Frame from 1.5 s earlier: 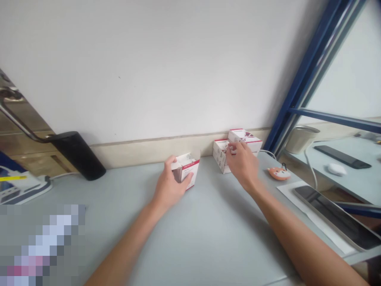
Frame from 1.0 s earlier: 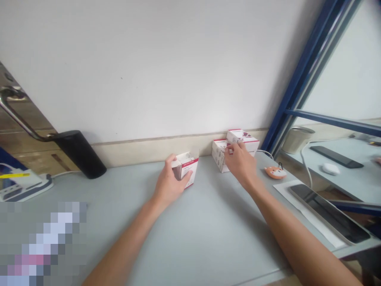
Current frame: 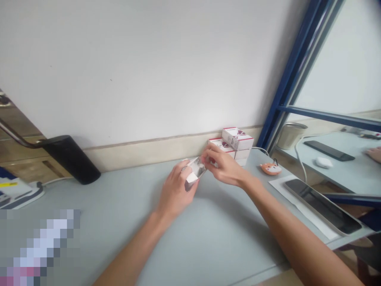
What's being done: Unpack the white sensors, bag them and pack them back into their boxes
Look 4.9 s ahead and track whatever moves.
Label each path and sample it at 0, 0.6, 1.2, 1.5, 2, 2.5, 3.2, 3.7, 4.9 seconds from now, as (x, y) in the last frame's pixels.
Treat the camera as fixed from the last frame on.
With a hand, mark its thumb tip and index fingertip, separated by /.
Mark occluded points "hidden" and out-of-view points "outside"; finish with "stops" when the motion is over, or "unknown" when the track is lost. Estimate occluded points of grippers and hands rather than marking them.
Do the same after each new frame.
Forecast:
white and red sensor box: (192, 173) (188, 168) (190, 170) (190, 170) (190, 172) (188, 174) (164, 164) (164, 172) (150, 187)
white motion sensor with antenna: (193, 168) (188, 164) (188, 166) (188, 167) (189, 168) (192, 165) (198, 160) (197, 172) (201, 186)
clear plastic bag: hidden hidden hidden hidden hidden hidden (200, 159) (197, 170) (195, 182)
small white mounting bracket: (202, 163) (227, 142) (225, 145) (224, 146) (223, 147) stops
left hand: (195, 180)/(193, 167) (189, 176)/(182, 164) (190, 177)/(185, 163) (191, 177)/(185, 164) (189, 179)/(190, 168) (186, 182)/(196, 174) (166, 170)/(177, 157) (164, 166)/(142, 147) (154, 174)/(155, 167)
right hand: (209, 164)/(203, 165) (233, 144)/(229, 142) (232, 147)/(225, 147) (226, 146)/(222, 145) (205, 157)/(200, 157) (191, 167)/(191, 167) (211, 145)/(211, 150) (201, 157)/(204, 160) (202, 166)/(210, 173)

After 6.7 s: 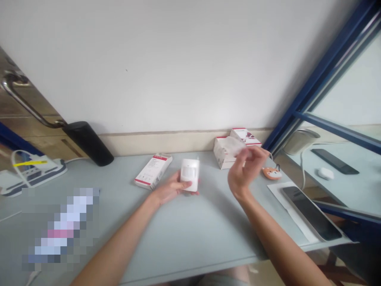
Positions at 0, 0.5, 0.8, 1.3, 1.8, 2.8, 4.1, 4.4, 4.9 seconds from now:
white motion sensor with antenna: (190, 175) (182, 169) (191, 174) (198, 181) (208, 189) (190, 190) (190, 192) (189, 190) (187, 191)
clear plastic bag: (233, 148) (186, 161) stops
left hand: (193, 182)/(194, 173) (176, 160)/(187, 159) (188, 166)/(197, 165) (195, 173)/(205, 170) (204, 183)/(217, 180) (183, 181)/(195, 191) (185, 183)/(197, 183) (183, 180)/(195, 186) (183, 178)/(194, 187)
right hand: (243, 151)/(242, 149) (202, 161)/(196, 162) (203, 156)/(196, 161) (210, 151)/(211, 161) (260, 132)/(257, 147) (270, 130)/(264, 145) (264, 134)/(262, 139) (260, 134)/(256, 137) (239, 140)/(236, 149)

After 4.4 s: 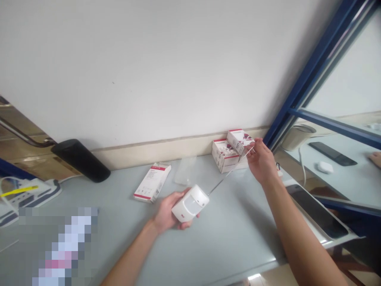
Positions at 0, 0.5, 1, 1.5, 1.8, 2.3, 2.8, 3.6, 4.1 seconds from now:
white motion sensor with antenna: (190, 204) (189, 206) (185, 199) (163, 182) (159, 180) (179, 190) (181, 192) (188, 187) (188, 184)
clear plastic bag: (186, 172) (186, 172) (186, 172) (186, 172) (192, 168) (209, 164) (200, 167) (191, 175) (191, 173)
left hand: (184, 193)/(197, 198) (184, 191)/(195, 199) (180, 188)/(192, 202) (157, 177)/(168, 175) (152, 176)/(163, 172) (173, 183)/(182, 187) (175, 184)/(186, 191) (176, 187)/(183, 180) (183, 188)/(182, 179)
right hand: (258, 139)/(254, 142) (238, 147)/(235, 155) (199, 179)/(204, 185) (193, 186)/(187, 174) (198, 176)/(195, 175) (223, 156)/(220, 158) (213, 162)/(209, 163) (192, 188)/(191, 177) (191, 194)/(189, 179)

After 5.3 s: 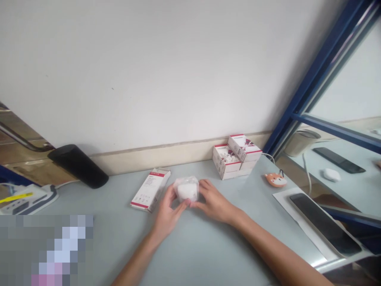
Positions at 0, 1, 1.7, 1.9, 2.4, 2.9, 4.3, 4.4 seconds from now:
clear plastic bag: (187, 188) (189, 191) (189, 188) (193, 187) (192, 185) (189, 197) (188, 193) (188, 192)
left hand: (188, 198)/(181, 182) (191, 203)/(186, 187) (183, 196)/(179, 179) (189, 198)/(180, 182) (181, 190)/(172, 176) (183, 199)/(184, 187) (179, 188)/(180, 187) (177, 187)/(183, 186)
right hand: (190, 206)/(188, 195) (190, 212)/(186, 197) (206, 179)/(204, 179) (207, 175)/(205, 177) (205, 178)/(205, 179) (199, 189)/(200, 191) (202, 183)/(201, 189) (203, 183)/(201, 187)

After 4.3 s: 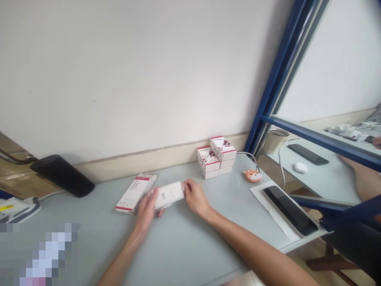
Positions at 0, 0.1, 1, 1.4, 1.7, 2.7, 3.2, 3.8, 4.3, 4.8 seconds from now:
white and red sensor box: (135, 193) (135, 193) (135, 193) (132, 193) (157, 187) (169, 198) (167, 197) (170, 194) (165, 191) (168, 193)
white motion sensor with antenna: (169, 195) (169, 194) (164, 196) (169, 187) (179, 174) (174, 175) (174, 172) (176, 176) (167, 179) (166, 192)
clear plastic bag: (170, 195) (170, 194) (164, 194) (168, 184) (179, 171) (176, 171) (174, 169) (177, 173) (168, 178) (166, 190)
left hand: (160, 190)/(163, 190) (158, 190)/(166, 188) (153, 187)/(162, 194) (150, 181)/(153, 184) (158, 195)/(154, 178) (171, 202)/(170, 190) (171, 201)/(171, 189) (172, 201)/(174, 188) (170, 199)/(168, 185) (173, 202)/(162, 193)
right hand: (184, 184)/(183, 190) (185, 184)/(183, 188) (172, 205)/(174, 182) (174, 204)/(169, 183) (180, 191)/(181, 171) (184, 187)/(183, 182) (181, 186)/(184, 184) (182, 188)/(184, 177) (175, 197)/(171, 186) (177, 200)/(166, 191)

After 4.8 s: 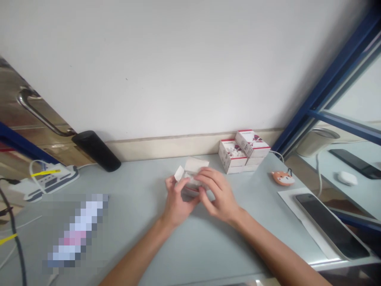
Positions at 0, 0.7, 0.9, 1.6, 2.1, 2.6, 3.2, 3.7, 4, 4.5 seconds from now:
white and red sensor box: (190, 181) (190, 184) (188, 186) (191, 187) (196, 189) (192, 189) (196, 188) (198, 189) (195, 191) (193, 192)
small white mounting bracket: (234, 150) (234, 150) (229, 153) (206, 167) (195, 187) (192, 177) (195, 179) (198, 184) (195, 183) (195, 181)
small packet of screws: hidden hidden hidden hidden hidden hidden (227, 161) (206, 184) (204, 182) hidden
left hand: (195, 190)/(187, 180) (186, 188)/(187, 180) (184, 185)/(185, 181) (192, 193)/(192, 190) (196, 197)/(196, 198) (187, 188)/(194, 180) (188, 192)/(199, 185) (191, 196)/(201, 192) (191, 194)/(194, 188) (189, 192)/(192, 184)
right hand: (203, 190)/(194, 179) (210, 181)/(198, 174) (234, 156)/(230, 149) (217, 175)/(215, 173) (206, 192)/(203, 195) (227, 167)/(220, 158) (228, 163)/(227, 165) (206, 183)/(210, 183) (204, 183)/(206, 179) (204, 181)/(205, 174)

